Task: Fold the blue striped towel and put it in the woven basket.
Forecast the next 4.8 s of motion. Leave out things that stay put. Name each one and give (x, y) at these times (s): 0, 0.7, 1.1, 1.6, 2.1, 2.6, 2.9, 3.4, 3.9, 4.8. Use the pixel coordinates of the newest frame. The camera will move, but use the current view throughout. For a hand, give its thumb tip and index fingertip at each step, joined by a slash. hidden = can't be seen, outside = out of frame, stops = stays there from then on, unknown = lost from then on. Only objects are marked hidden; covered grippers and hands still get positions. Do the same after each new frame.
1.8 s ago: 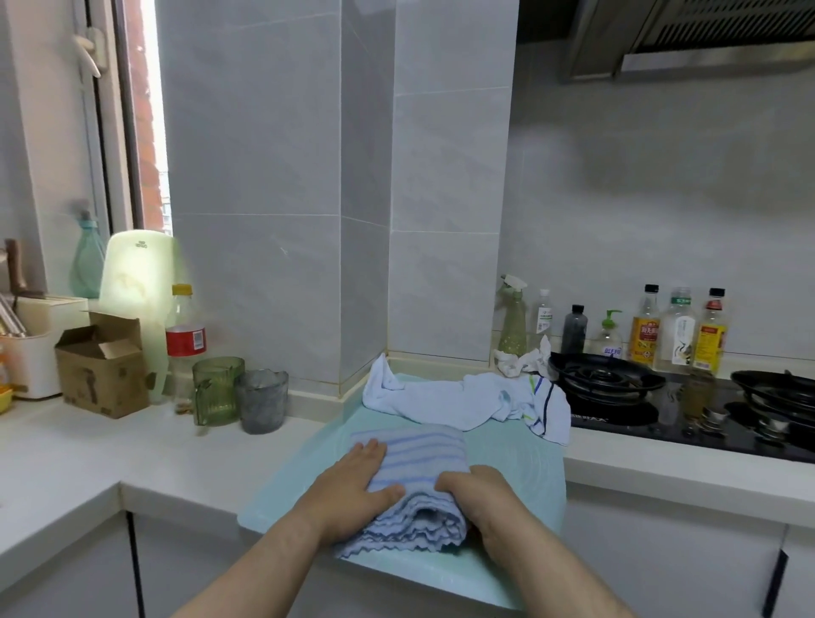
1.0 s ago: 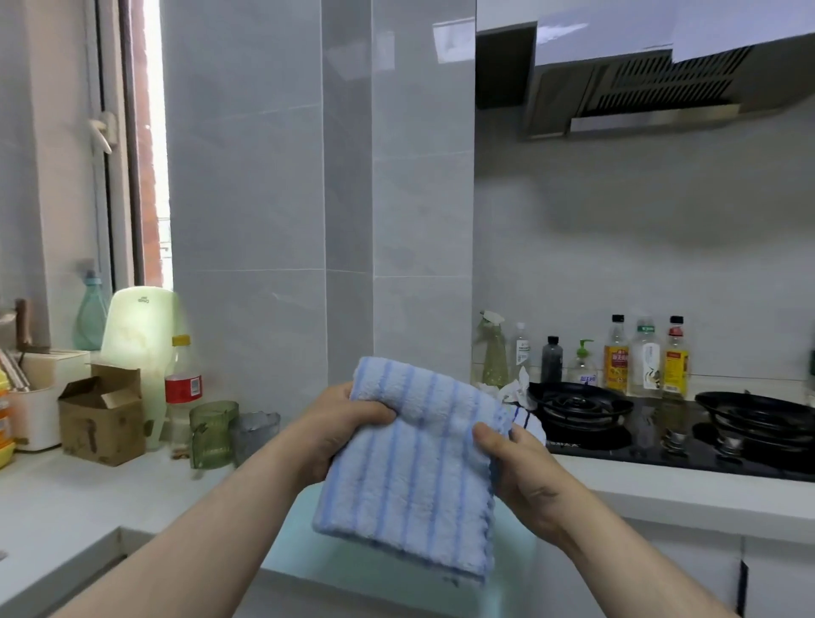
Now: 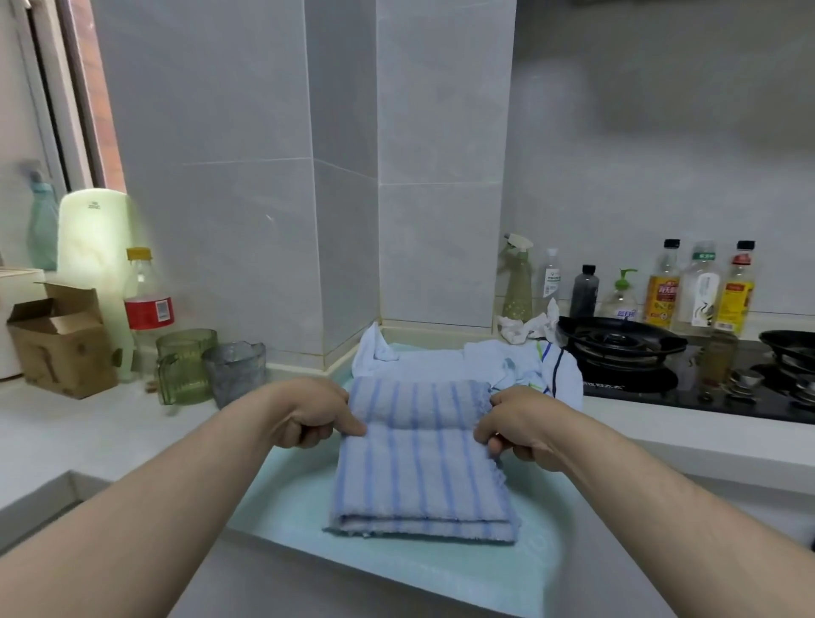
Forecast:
blue striped towel: (422, 459) (418, 448) (417, 464) (415, 471) (412, 472) (420, 468) (415, 462) (401, 453) (406, 452) (410, 451)
left hand: (364, 434)/(351, 429) (371, 432)/(379, 413) (359, 416)/(383, 434) (355, 457)/(366, 457) (355, 470)/(371, 425) (383, 477)/(376, 409) (372, 477)/(368, 404) (358, 463)/(359, 400) (355, 450)/(359, 405) (361, 462)/(366, 417)
right hand: (485, 439)/(485, 425) (463, 430)/(455, 418) (472, 411)/(450, 433) (469, 456)/(450, 444) (455, 456)/(454, 437) (477, 468)/(452, 439) (466, 457)/(458, 404) (453, 455)/(448, 404) (461, 447)/(450, 414) (466, 455)/(448, 416)

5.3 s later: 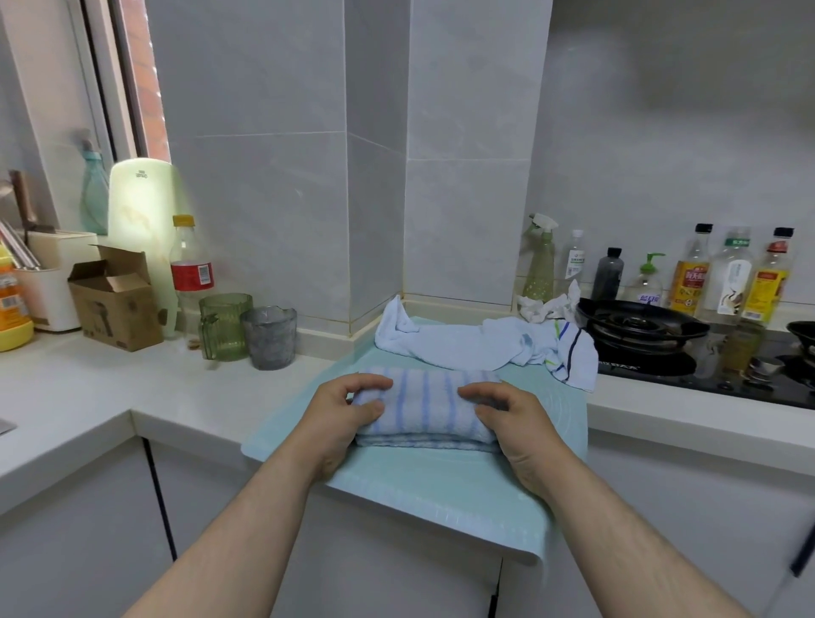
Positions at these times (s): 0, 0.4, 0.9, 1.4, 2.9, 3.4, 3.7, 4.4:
blue striped towel: (425, 406) (428, 404) (429, 391) (425, 384) outside outside outside outside
left hand: (386, 406)/(394, 385) (395, 415)/(393, 382) (391, 413)/(392, 382) (387, 407)/(391, 377) outside outside outside outside
right hand: (478, 411)/(459, 391) (468, 409)/(459, 387) (466, 413)/(457, 389) (462, 405)/(452, 383) outside outside outside outside

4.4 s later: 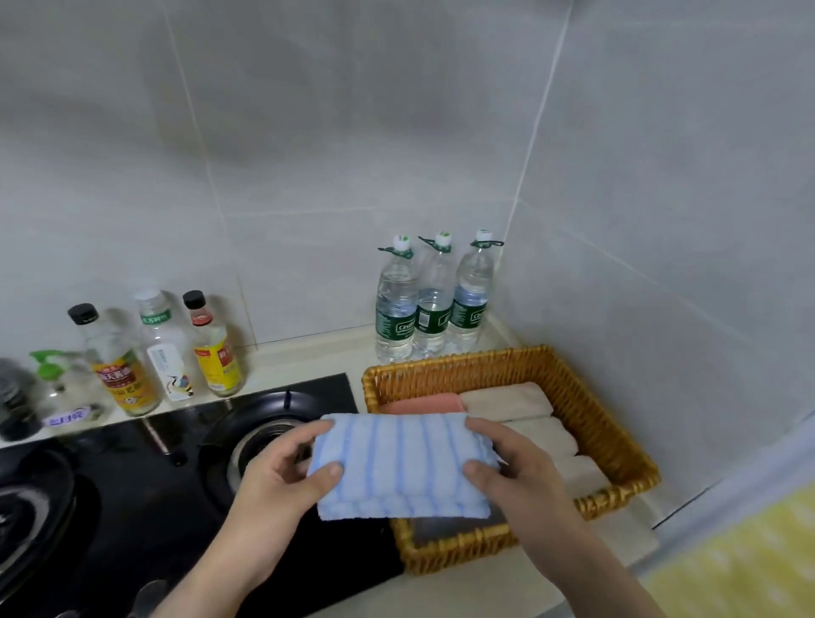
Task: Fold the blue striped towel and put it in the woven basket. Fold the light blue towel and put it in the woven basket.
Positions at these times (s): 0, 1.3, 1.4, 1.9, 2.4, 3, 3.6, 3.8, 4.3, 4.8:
blue striped towel: (402, 464) (435, 407) (434, 406) (432, 411) (429, 414) (426, 418) (435, 410) (423, 412) stops
left hand: (339, 476)/(336, 434) (398, 421)/(386, 380) (402, 419)/(392, 379) (428, 413)/(385, 406) (439, 413)/(385, 405) (436, 418)/(386, 414) (448, 406)/(394, 402) (466, 385)/(409, 364) (384, 390)/(354, 365) outside
right hand: (464, 461)/(462, 428) (464, 411)/(453, 383) (463, 412)/(452, 383) (458, 413)/(448, 383) (455, 418)/(448, 383) (453, 423)/(446, 391) (462, 413)/(451, 378) (471, 385)/(461, 361) (469, 355)/(460, 338) (411, 457)/(386, 434)

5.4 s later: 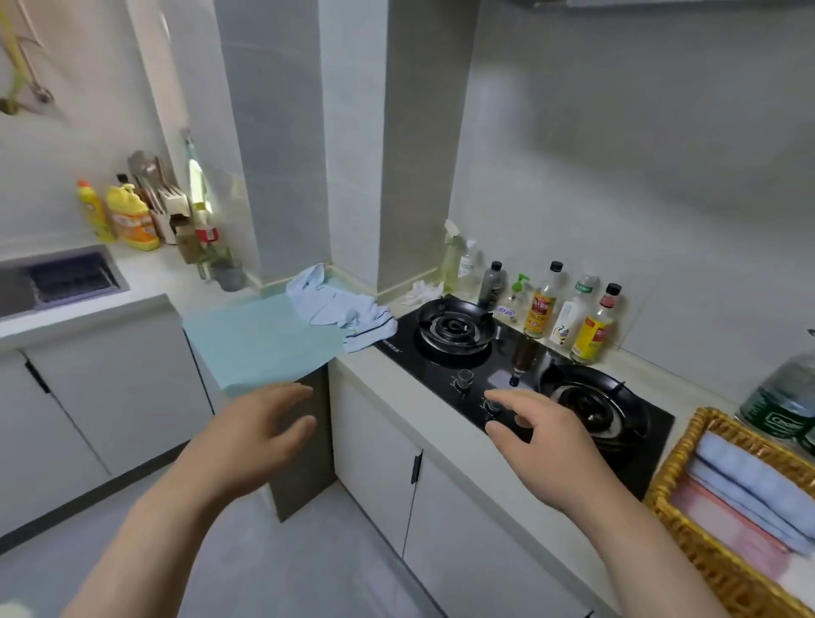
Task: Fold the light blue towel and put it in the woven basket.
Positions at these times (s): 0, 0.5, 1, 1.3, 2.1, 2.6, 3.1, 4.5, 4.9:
light blue towel: (339, 310) (339, 310) (339, 310) (339, 310) (339, 310) (339, 310) (333, 307) (272, 326) (263, 325)
left hand: (313, 412)/(315, 381) (176, 409)/(180, 378) (173, 340)/(178, 327) (172, 304)/(176, 292) (229, 266)/(239, 263) (297, 313)/(315, 305) (297, 311)/(295, 311) (232, 309)/(237, 310) (231, 313)/(238, 316)
right hand: (490, 420)/(481, 385) (357, 401)/(351, 374) (326, 334)/(324, 320) (306, 302)/(306, 290) (291, 287)/(291, 277) (313, 323)/(320, 313) (338, 322)/(336, 325) (252, 336)/(259, 346) (249, 340)/(250, 348)

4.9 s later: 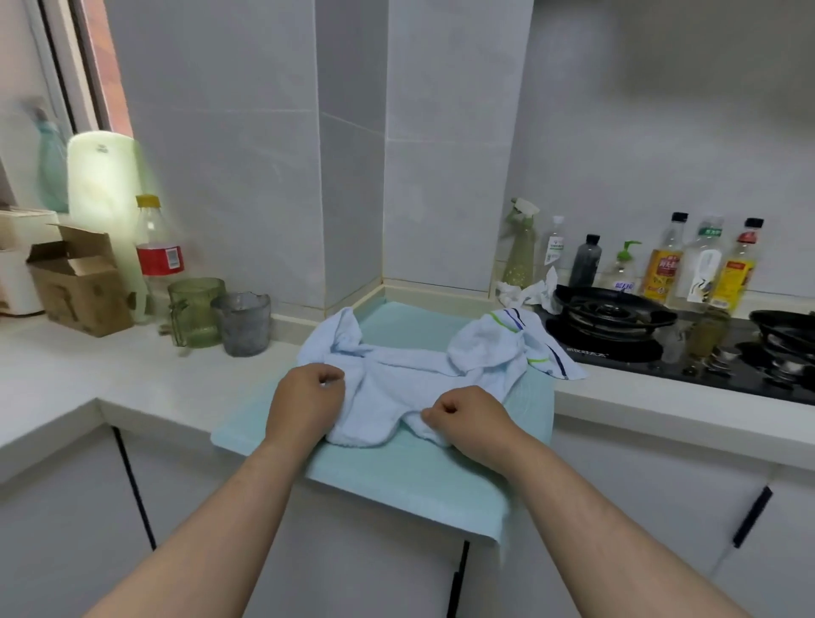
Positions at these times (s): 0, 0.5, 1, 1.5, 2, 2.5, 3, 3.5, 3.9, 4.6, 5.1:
light blue towel: (410, 380) (421, 398) (430, 409) (438, 400) (428, 404) (432, 406) (419, 403) (418, 414) (415, 415) (419, 413) (420, 423)
left hand: (334, 378)/(346, 381) (343, 381)/(349, 369) (346, 386)/(349, 372) (344, 384)/(347, 371) (337, 388)/(341, 363) (342, 388)/(332, 354) (345, 375)/(343, 362) (340, 335)/(334, 333) (337, 336)/(336, 335) (382, 351)/(382, 370) (417, 358)/(427, 372)
right hand: (427, 411)/(455, 424) (422, 471)/(432, 483) (526, 358)/(528, 378) (616, 321)/(616, 315) (552, 352)/(554, 357) (584, 360)/(566, 346) (472, 334)/(459, 320) (423, 379)/(423, 374) (422, 375)/(431, 384) (434, 347)/(432, 350) (430, 348)/(423, 357)

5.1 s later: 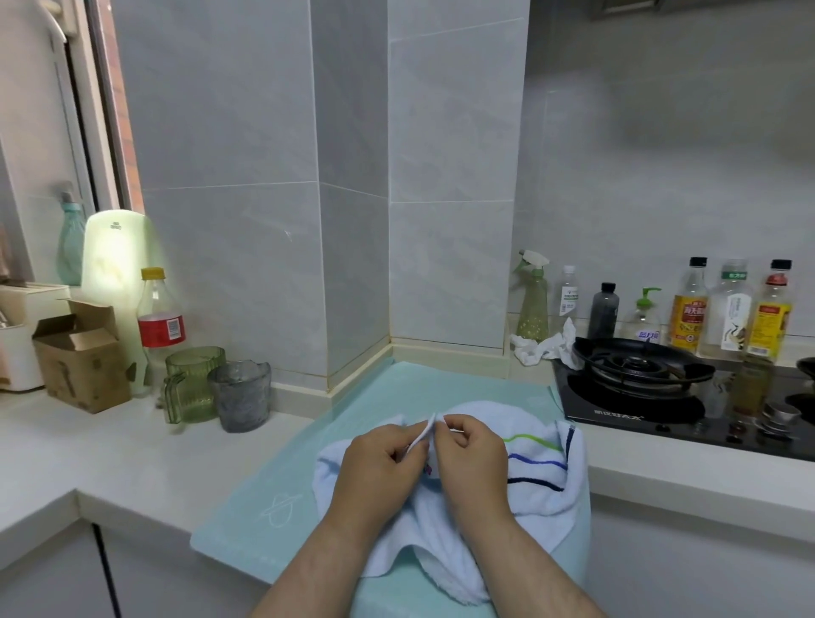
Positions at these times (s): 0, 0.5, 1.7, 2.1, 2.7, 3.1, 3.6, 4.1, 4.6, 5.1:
light blue towel: (433, 510) (434, 509) (570, 468) (761, 425) outside outside outside (721, 375) (612, 343) (555, 360)
left hand: (426, 435)/(437, 451) (410, 452)/(448, 426) (548, 417)/(559, 385) (733, 429)/(688, 390) outside outside (478, 591)/(481, 523) (338, 344)/(306, 338) (258, 157)/(229, 165) (224, 172)/(176, 144)
right hand: (440, 422)/(433, 432) (437, 416)/(433, 426) (589, 294)/(557, 289) (754, 129)/(694, 136) outside outside outside outside outside outside

